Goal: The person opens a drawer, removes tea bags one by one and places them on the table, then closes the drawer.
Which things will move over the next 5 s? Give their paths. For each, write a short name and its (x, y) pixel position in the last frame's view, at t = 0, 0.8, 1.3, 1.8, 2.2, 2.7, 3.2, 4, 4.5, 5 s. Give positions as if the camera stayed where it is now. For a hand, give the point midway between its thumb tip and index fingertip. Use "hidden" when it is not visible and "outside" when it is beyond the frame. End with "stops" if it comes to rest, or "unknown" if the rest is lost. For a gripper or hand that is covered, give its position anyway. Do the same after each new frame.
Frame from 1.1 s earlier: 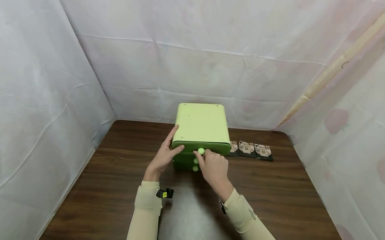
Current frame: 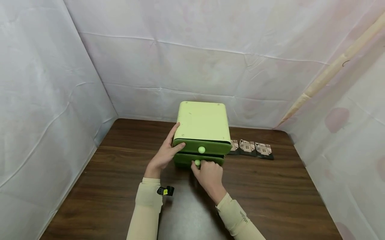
green drawer with round knob: (198, 159) (198, 169) (197, 172) stops
right hand: (197, 169) (196, 184) (196, 192) (196, 199) (195, 199) (201, 194) (198, 177) (191, 167) (194, 165) (202, 166)

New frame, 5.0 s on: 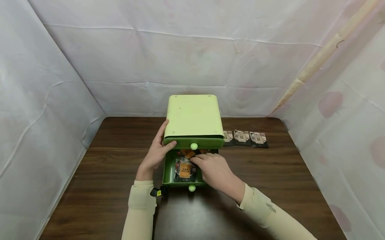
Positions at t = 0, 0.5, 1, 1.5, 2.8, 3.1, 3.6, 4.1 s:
black tea bag with orange label: (194, 161) (206, 163) (224, 161) (229, 161) (224, 155) (225, 156) (226, 155) (228, 155)
right hand: (196, 163) (209, 165) (225, 165) (232, 161) (224, 155) (224, 159) (223, 159) (227, 158)

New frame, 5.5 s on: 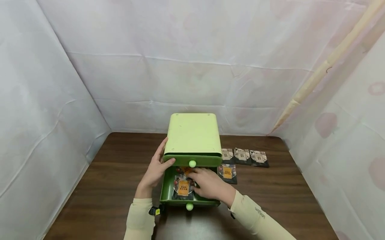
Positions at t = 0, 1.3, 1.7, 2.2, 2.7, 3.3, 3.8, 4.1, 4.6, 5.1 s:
black tea bag with orange label: (183, 188) (180, 182) (181, 182) (186, 185) (199, 181) (216, 184) (232, 185) (237, 188) (248, 187) (246, 183)

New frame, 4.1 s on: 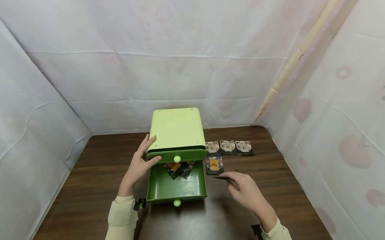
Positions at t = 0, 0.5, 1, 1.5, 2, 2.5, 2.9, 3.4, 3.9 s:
black tea bag with orange label: (223, 178) (234, 177) (232, 173) (229, 161) (228, 161) (229, 165) (229, 165) (230, 165) (229, 160)
right hand: (223, 181) (234, 179) (234, 174) (231, 162) (229, 160) (227, 168) (227, 171) (226, 169) (216, 170)

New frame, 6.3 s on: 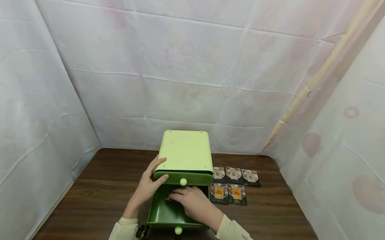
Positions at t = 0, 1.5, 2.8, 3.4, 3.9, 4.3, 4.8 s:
black tea bag with orange label: (171, 197) (207, 197) (253, 194) (255, 194) (252, 192) (252, 192) (255, 190)
right hand: (172, 202) (212, 201) (257, 198) (256, 201) (253, 199) (253, 199) (239, 194)

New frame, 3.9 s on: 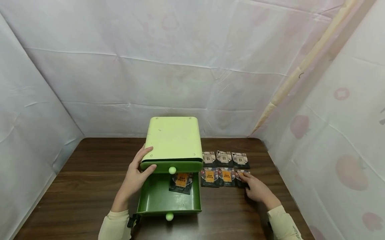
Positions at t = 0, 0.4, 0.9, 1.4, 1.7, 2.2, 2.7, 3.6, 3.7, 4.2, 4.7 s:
black tea bag with orange label: (182, 181) (182, 181) (182, 181) (182, 181) (182, 181) (182, 181) (175, 186) (177, 187) (177, 187) (179, 184) (185, 183)
right hand: (243, 183) (243, 183) (229, 180) (197, 193) (177, 201) (173, 187) (174, 186) (176, 189) (176, 189) (178, 188) (185, 185)

